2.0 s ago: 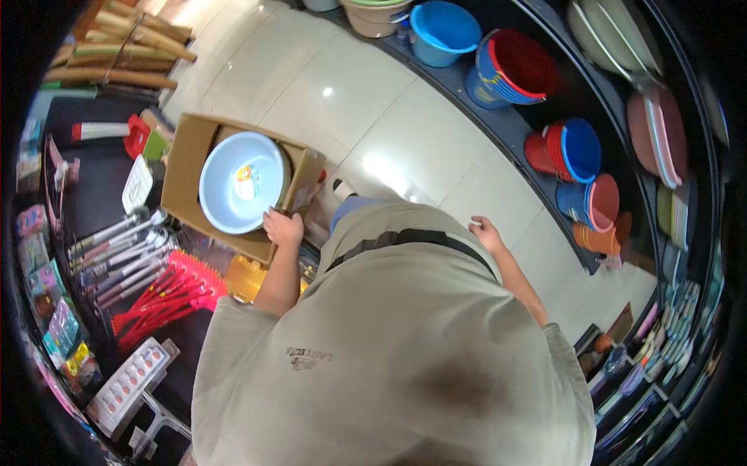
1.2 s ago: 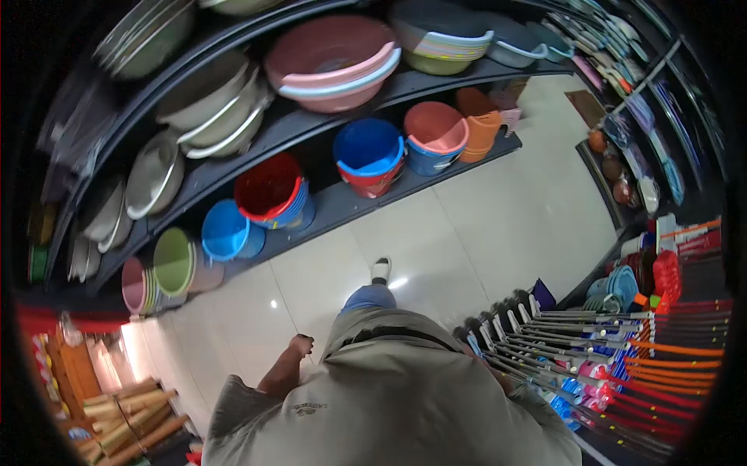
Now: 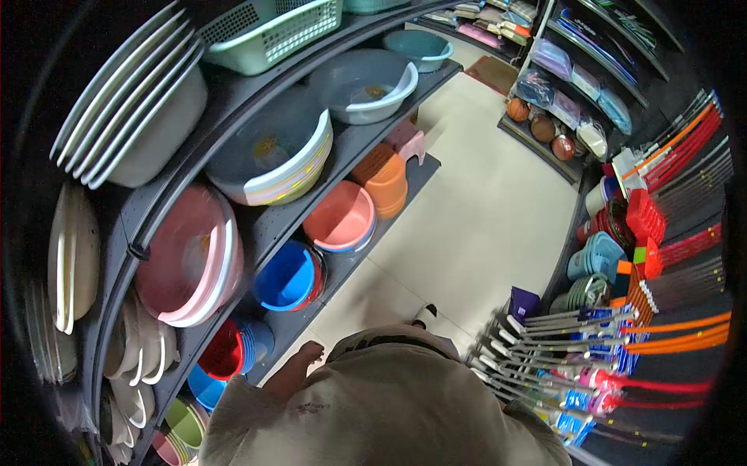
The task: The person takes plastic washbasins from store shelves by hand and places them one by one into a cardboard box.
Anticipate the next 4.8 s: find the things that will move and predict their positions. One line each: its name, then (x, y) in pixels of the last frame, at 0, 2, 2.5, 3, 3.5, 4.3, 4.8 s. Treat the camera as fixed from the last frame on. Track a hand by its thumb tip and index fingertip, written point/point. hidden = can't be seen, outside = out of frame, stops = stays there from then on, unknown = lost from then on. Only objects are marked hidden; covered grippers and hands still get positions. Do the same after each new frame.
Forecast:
light blue washbasin with cartoon sticker: (364, 85) (389, 89) (398, 98) (452, 238) (512, 369) (423, 443) outside
left hand: (323, 350)/(323, 353) (407, 113)/(396, 121) (446, 139)/(428, 145) (513, 255)/(493, 262) (546, 343)/(527, 332) (468, 418)/(447, 401) (422, 450)/(406, 434)
right hand: (457, 356)/(457, 352) (465, 156)/(461, 158) (454, 155)/(456, 155) (475, 198)/(473, 200) (515, 304)/(508, 310) (443, 408)/(439, 409) (390, 444)/(389, 442)

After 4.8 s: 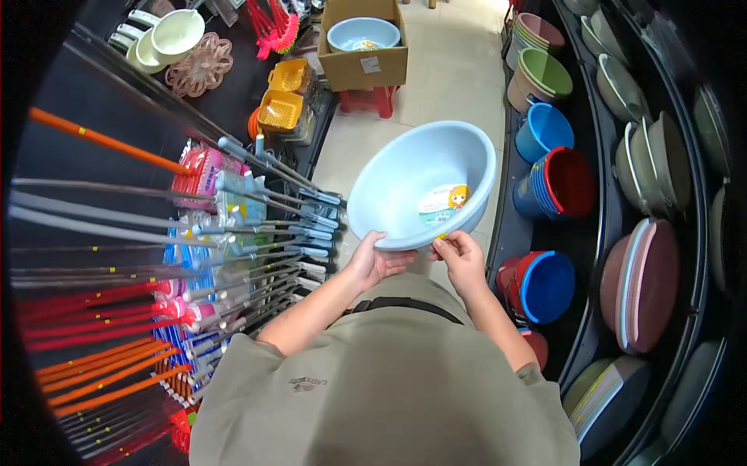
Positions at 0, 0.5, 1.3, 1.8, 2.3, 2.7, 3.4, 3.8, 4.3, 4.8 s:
light blue washbasin with cartoon sticker: (423, 185) (396, 87) (360, 45) (343, 40) (351, 30) (363, 49) (372, 62) (374, 66) (365, 47) (366, 44)
left hand: (382, 230)/(407, 239) (344, 99)/(366, 113) (337, 35)/(356, 46) (342, 26)/(347, 37) (344, 17)/(348, 27) (346, 35)/(337, 46) (339, 47)/(337, 58) (341, 53)/(337, 60) (338, 37)/(330, 42) (339, 24)/(333, 19)
right hand: (436, 240)/(436, 239) (391, 99)/(391, 104) (407, 15)/(403, 20) (413, 18)/(411, 22) (416, 14)/(415, 17) (392, 16)/(391, 19) (375, 23)/(376, 26) (378, 18)/(379, 21) (368, 7)/(369, 9) (366, 9)/(357, 1)

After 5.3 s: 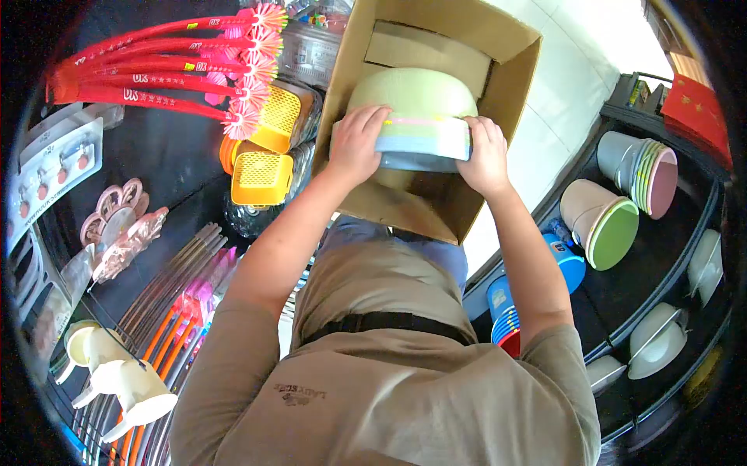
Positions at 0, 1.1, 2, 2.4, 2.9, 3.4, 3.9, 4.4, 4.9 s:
brown cardboard box: (424, 119) (424, 119) (424, 119) (422, 111) (409, 111) (414, 132) (413, 163) stops
stack of pastel washbasins: (414, 114) (432, 44) (437, 49) stops
light blue washbasin with cartoon sticker: (420, 149) (424, 81) stops
left hand: (372, 140)/(387, 110) (348, 202)/(339, 170) (344, 196)/(327, 161) (321, 189)/(313, 178) (299, 171)/(290, 158) (320, 202)/(310, 176) (389, 299)/(391, 289) (417, 315)/(420, 306) (440, 361)/(441, 355)
right hand: (465, 147)/(465, 119) (476, 65)/(482, 35) (482, 171)/(520, 161) (456, 228)/(461, 225) (422, 238)/(430, 235) (406, 301)/(414, 293) (353, 365)/(352, 361) (335, 350)/(334, 343) (373, 382)/(372, 378)

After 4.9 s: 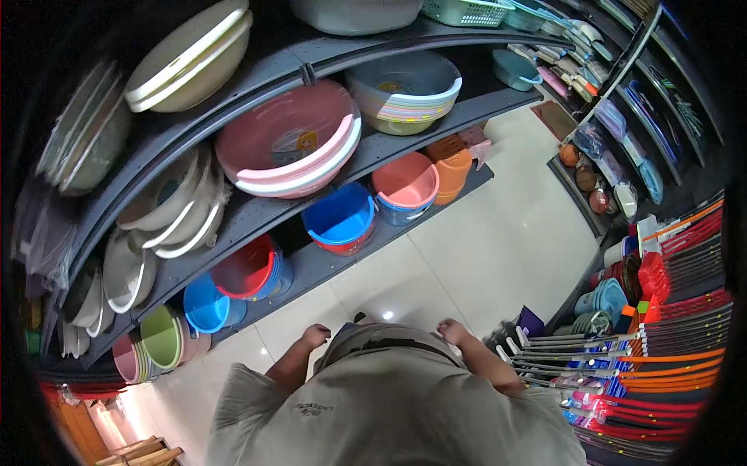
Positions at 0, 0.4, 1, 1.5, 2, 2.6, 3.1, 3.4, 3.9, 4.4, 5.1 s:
light blue washbasin with cartoon sticker: (404, 78) (404, 78) (404, 78) (423, 88) (428, 89) (447, 63) (446, 113) (424, 262) (408, 420) (361, 461) outside
left hand: (330, 333)/(330, 332) (346, 259)/(347, 266) (396, 120)/(369, 99) (381, 99)/(366, 93) (380, 98)/(369, 96) (408, 70)/(365, 65) (462, 184)/(381, 186) (448, 365)/(396, 370) (463, 438)/(437, 465) outside outside
right hand: (437, 330)/(437, 329) (443, 256)/(440, 265) (474, 98)/(469, 96) (455, 85)/(453, 75) (456, 82)/(454, 74) (485, 60)/(473, 53) (503, 91)/(478, 80) (477, 161)/(433, 151) (421, 346)/(370, 335) (351, 407)/(302, 398) outside

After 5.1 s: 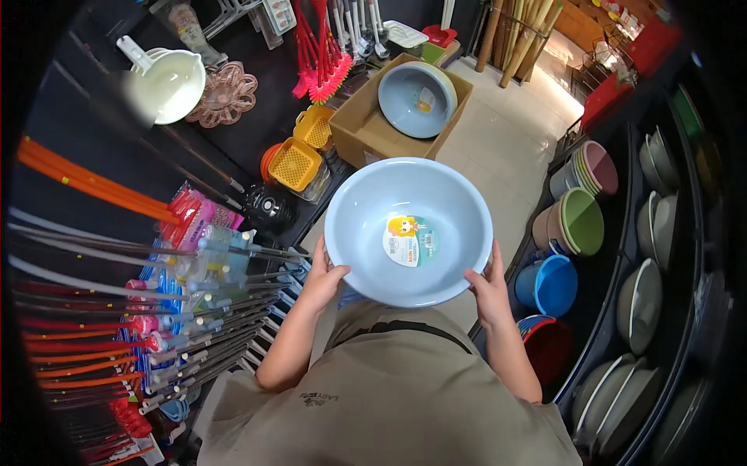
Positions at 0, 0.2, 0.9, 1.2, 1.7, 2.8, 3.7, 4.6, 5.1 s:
light blue washbasin with cartoon sticker: (409, 232) (399, 179) (382, 109) (390, 105) (392, 120) (395, 130) stops
left hand: (349, 268)/(328, 230) (347, 208)/(330, 177) (346, 118)/(334, 110) (340, 122)/(321, 124) (316, 136)/(299, 141) (357, 118)/(351, 119) (425, 270)/(431, 261) (431, 434)/(438, 426) outside
right hand: (468, 270)/(492, 240) (450, 215)/(476, 193) (408, 134)/(419, 135) (409, 129)/(413, 130) (403, 140)/(410, 139) (417, 170)/(419, 173) (378, 364)/(384, 366) (317, 386)/(320, 388) (327, 431)/(327, 433)

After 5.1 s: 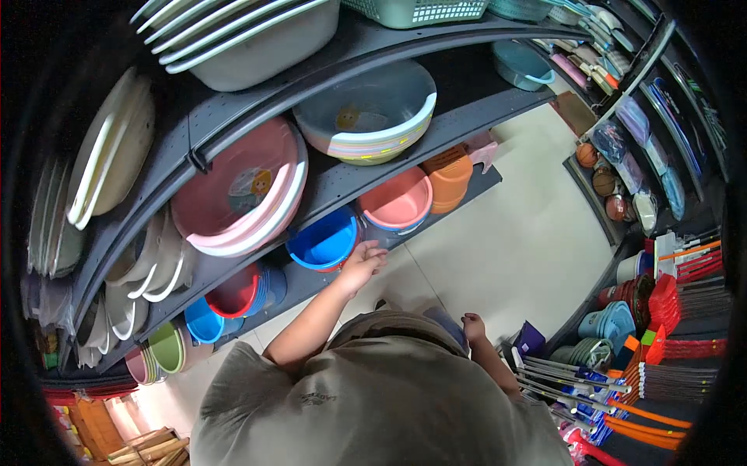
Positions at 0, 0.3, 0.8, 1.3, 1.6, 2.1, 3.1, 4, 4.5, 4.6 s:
light blue washbasin with cartoon sticker: (365, 103) (365, 103) (365, 103) (387, 118) (388, 117) (397, 97) (303, 290) outside outside outside
left hand: (379, 256)/(375, 244) (353, 243)/(346, 232) (343, 150)/(316, 145) (349, 141)/(316, 134) unknown
right hand: (458, 320)/(461, 313) (466, 290)/(468, 287) (443, 89)/(437, 86) (423, 96)/(419, 84) (426, 85)/(421, 77) (437, 73)/(428, 65) (392, 189)/(354, 153) (276, 461)/(246, 440) outside outside

